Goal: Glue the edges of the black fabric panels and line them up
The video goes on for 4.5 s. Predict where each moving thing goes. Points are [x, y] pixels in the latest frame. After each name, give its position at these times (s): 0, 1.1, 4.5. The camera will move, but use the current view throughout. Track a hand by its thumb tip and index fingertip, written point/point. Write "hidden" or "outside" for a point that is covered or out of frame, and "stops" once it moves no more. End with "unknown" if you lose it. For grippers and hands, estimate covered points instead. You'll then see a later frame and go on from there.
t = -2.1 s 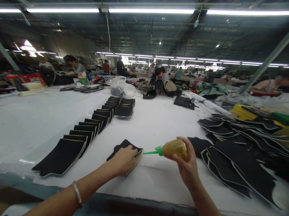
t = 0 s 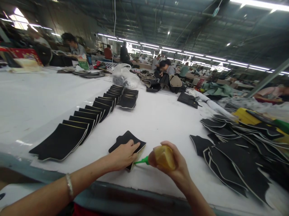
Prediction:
left hand: [136, 153]/[140, 144] [137, 153]/[141, 143] [222, 182]/[253, 168]
right hand: [156, 165]/[161, 145] [160, 162]/[165, 143] unknown

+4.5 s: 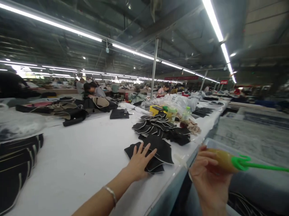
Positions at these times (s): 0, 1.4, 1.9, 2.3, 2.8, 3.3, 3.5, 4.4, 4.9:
glue bottle with green nozzle: [222, 161] [216, 175] [184, 179] [178, 187] [132, 198] [76, 215] outside outside outside
black fabric panel: hidden [121, 164] [93, 192] outside outside outside outside outside outside
black fabric panel: [159, 148] [144, 162] [142, 168] stops
left hand: [150, 175]/[157, 149] [131, 169]/[134, 158] unknown
right hand: [230, 165]/[207, 146] [229, 178]/[201, 161] [200, 182]/[176, 169] [184, 178]/[168, 181] [141, 190]/[131, 181] [74, 215]/[82, 195] outside/[80, 194] outside outside

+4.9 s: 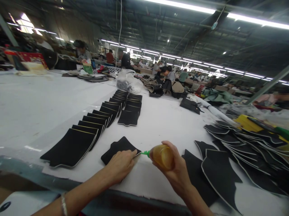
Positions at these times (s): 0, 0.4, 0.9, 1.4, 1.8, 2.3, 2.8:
glue bottle with green nozzle: [161, 157] [162, 156] [162, 160] [161, 163] [158, 170] [158, 171] [164, 162]
right hand: [154, 162]/[161, 144] [155, 161]/[163, 144] [155, 163]/[161, 146] [154, 169]/[161, 151] [152, 176]/[159, 155] [154, 179]/[159, 157] [158, 169]/[165, 150]

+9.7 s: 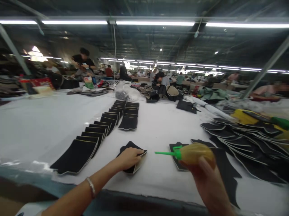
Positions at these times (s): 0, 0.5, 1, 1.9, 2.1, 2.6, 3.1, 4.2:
glue bottle with green nozzle: [195, 156] [165, 152] [162, 153] [165, 150] [164, 153] [163, 158] [162, 165] [168, 153]
right hand: [201, 156]/[199, 147] [159, 156]/[165, 142] [156, 158]/[161, 143] [160, 153]/[165, 141] [158, 156]/[163, 143] [158, 163]/[162, 148] [159, 169]/[162, 152] [163, 159]/[168, 145]

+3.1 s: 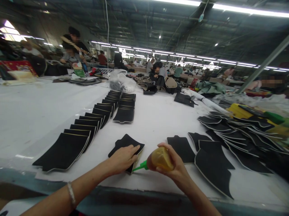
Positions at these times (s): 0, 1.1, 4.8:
glue bottle with green nozzle: [160, 160] [167, 147] hidden
black fabric panel: [126, 151] [127, 150] [126, 117]
black fabric panel: [182, 148] [182, 148] [133, 165]
left hand: [138, 154]/[141, 146] [138, 154]/[141, 146] [121, 162]/[119, 147]
right hand: [157, 164]/[160, 145] [162, 153]/[166, 138] unknown

